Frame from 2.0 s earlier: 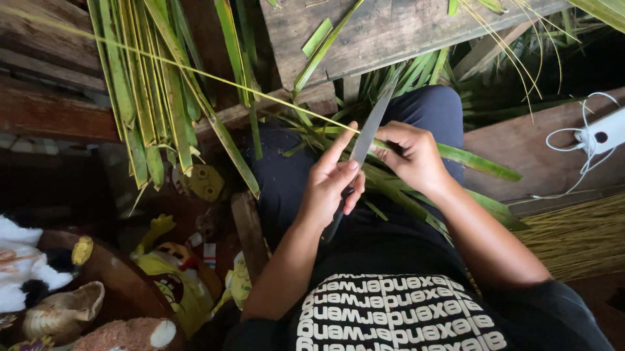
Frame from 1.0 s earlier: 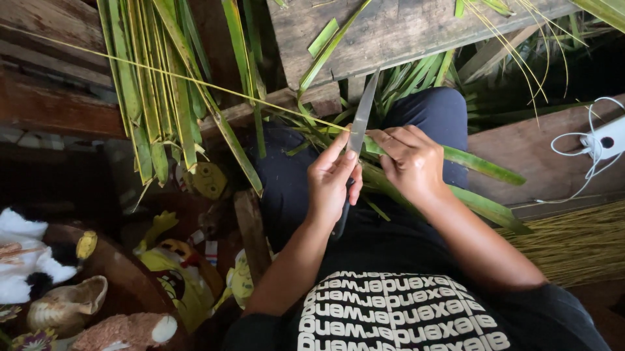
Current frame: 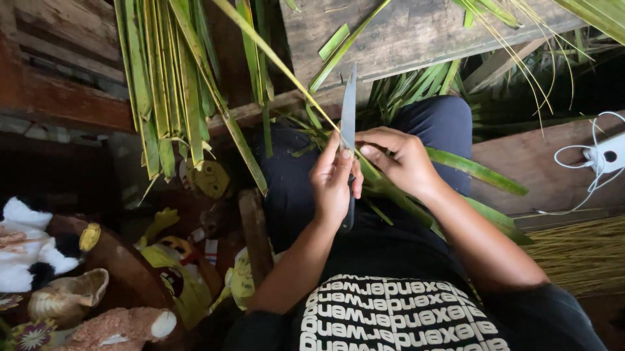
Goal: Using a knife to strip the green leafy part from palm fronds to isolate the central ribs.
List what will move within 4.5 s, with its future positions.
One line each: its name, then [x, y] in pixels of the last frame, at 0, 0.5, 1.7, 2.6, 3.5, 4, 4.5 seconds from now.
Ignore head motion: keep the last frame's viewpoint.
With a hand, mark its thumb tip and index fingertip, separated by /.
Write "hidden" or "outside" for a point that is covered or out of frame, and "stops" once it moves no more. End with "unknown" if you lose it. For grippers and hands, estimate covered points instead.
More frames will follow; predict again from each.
knife with black handle: [348, 141] [360, 148] [342, 138] [342, 136] [343, 146] [331, 133] [325, 120]
thin palm leaf rib: [293, 80] [268, 84] [273, 88] [280, 78] [298, 97] [283, 91] [281, 64]
left hand: [347, 154]/[336, 127] [359, 158]/[347, 125] [340, 147]/[332, 123] [342, 146]/[329, 117] [343, 153]/[332, 128] [331, 143]/[320, 117] [325, 133]/[312, 104]
right hand: [361, 149]/[353, 140] [363, 146]/[360, 144] [364, 152]/[359, 145] [357, 134]/[350, 127] [349, 141]/[345, 138] [369, 152]/[362, 145] [369, 129]/[363, 125]

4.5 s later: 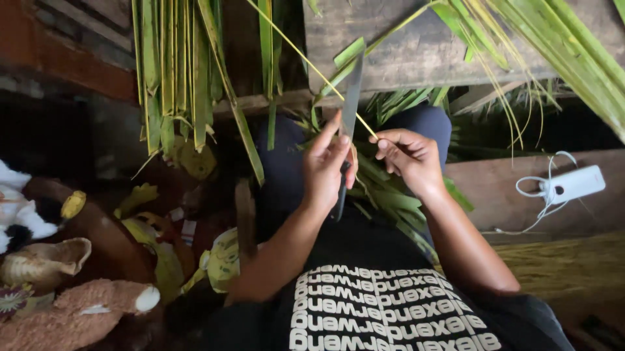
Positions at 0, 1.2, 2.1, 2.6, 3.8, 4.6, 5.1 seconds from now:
knife with black handle: [348, 129] [351, 112] [379, 132] [353, 119] [372, 133] [382, 138] [370, 128]
thin palm leaf rib: [314, 69] [302, 36] [309, 56] [327, 73] [322, 70] [344, 58] [325, 53]
left hand: [346, 141]/[337, 112] [345, 125]/[343, 96] [374, 145]/[368, 111] [351, 130]/[343, 101] [372, 140]/[364, 107] [380, 146]/[376, 108] [368, 136]/[365, 106]
right hand: [384, 144]/[378, 138] [368, 125]/[361, 123] [388, 135]/[382, 133] [404, 159]/[397, 153] [376, 130]/[370, 125] [391, 134]/[380, 127] [382, 136]/[375, 134]

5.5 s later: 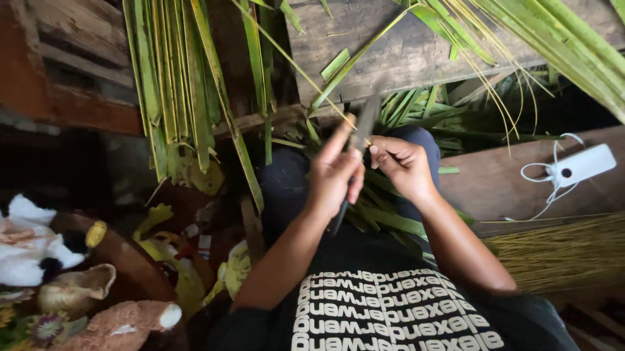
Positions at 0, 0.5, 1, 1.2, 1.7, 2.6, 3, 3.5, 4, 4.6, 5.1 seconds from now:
knife with black handle: [358, 146] [327, 130] [351, 140] [351, 142] [344, 137] [324, 138] [357, 162] [356, 150] stops
thin palm leaf rib: [303, 74] [287, 84] [297, 71] [296, 74] [291, 72] [305, 105] [318, 103] [310, 97] [310, 95] [315, 100] [322, 106]
left hand: [356, 153]/[346, 119] [325, 136]/[315, 109] [347, 149]/[337, 117] [349, 151]/[336, 119] [343, 144]/[330, 114] [323, 145]/[310, 117] [357, 169]/[347, 139] [354, 158]/[340, 127] stops
right hand: [370, 150]/[363, 146] [368, 157]/[358, 152] [360, 139]/[353, 138] [361, 141]/[350, 135] [350, 142]/[342, 137] [368, 165]/[360, 160] [366, 154]/[360, 150] [359, 148]/[353, 145] [361, 144]/[355, 142] [363, 146]/[360, 142] [359, 142]/[357, 140]

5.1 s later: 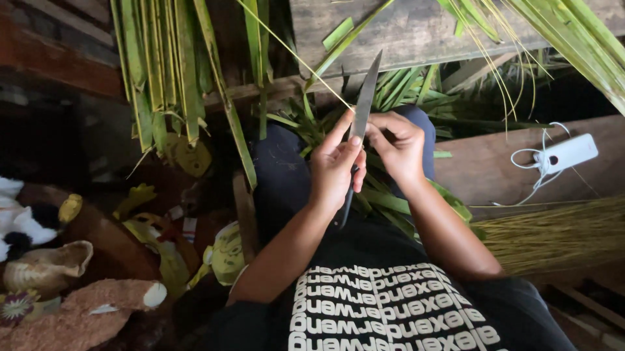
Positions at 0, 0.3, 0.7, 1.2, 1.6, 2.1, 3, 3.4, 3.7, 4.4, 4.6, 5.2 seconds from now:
knife with black handle: [358, 132] [356, 135] [346, 123] [348, 129] [345, 126] [330, 121] [325, 118] [351, 128] [330, 117] [320, 110] [315, 101] [348, 128]
thin palm leaf rib: [327, 87] [329, 95] [355, 117] [358, 122] [360, 121] [360, 127] [373, 126] [378, 138] [374, 143] [381, 149] [388, 139] [387, 144]
left hand: [356, 140]/[348, 110] [355, 142]/[344, 111] [346, 131]/[334, 101] [348, 135]/[336, 107] [345, 134]/[333, 106] [331, 129]/[316, 101] [325, 121]/[310, 91] [351, 137]/[342, 105] [330, 126]/[319, 94] [317, 117]/[304, 85] [312, 112]/[297, 79] [349, 137]/[336, 98]
right hand: [363, 127]/[362, 125] [357, 127]/[357, 128] [364, 130]/[363, 126] [362, 129]/[362, 127] [364, 128]/[362, 125] [357, 127]/[357, 126] [362, 121]/[361, 122] [354, 125]/[353, 124] [350, 128]/[347, 125] [353, 131]/[352, 130] [359, 117]/[358, 114] [351, 122]/[352, 121]

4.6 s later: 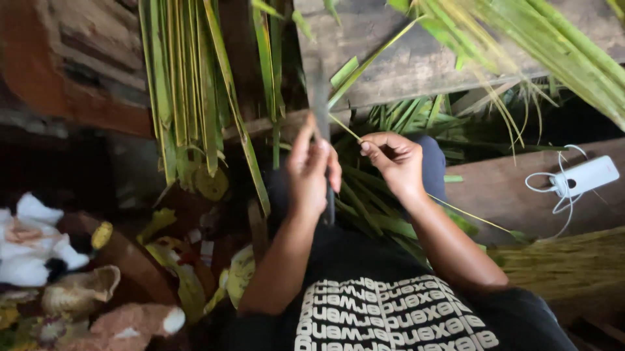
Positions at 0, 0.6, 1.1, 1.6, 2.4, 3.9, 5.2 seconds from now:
knife with black handle: [323, 135] [353, 157] [344, 146] [330, 145] [355, 162] [341, 163] [351, 176]
thin palm leaf rib: [393, 166] [391, 170] [383, 169] [375, 168] [387, 177] [382, 178] [364, 167]
left hand: [321, 144]/[308, 117] [355, 165]/[342, 131] [344, 154]/[330, 122] [329, 154]/[316, 127] [354, 171]/[344, 139] [340, 172]/[330, 141] [348, 183]/[339, 152]
right hand: [365, 147]/[363, 144] [357, 151]/[358, 150] [351, 146]/[348, 147] [345, 148]/[345, 147] [362, 158]/[357, 156] [369, 170]/[365, 164] [362, 167]/[357, 162]

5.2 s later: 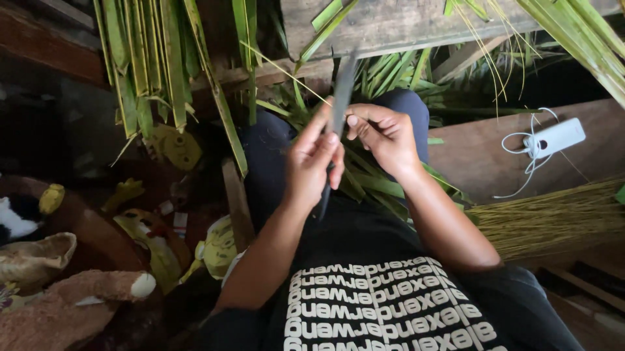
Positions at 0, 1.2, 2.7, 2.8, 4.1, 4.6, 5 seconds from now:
knife with black handle: [336, 130] [323, 122] [340, 132] [335, 130] [320, 126] [332, 123] [343, 128]
thin palm leaf rib: [352, 119] [339, 110] [326, 104] [326, 106] [328, 106] [326, 104] [328, 99]
left hand: [333, 137]/[324, 101] [321, 129]/[311, 93] [339, 140]/[328, 102] [332, 137]/[322, 103] [315, 124]/[304, 97] [328, 124]/[322, 96] [344, 135]/[328, 99]

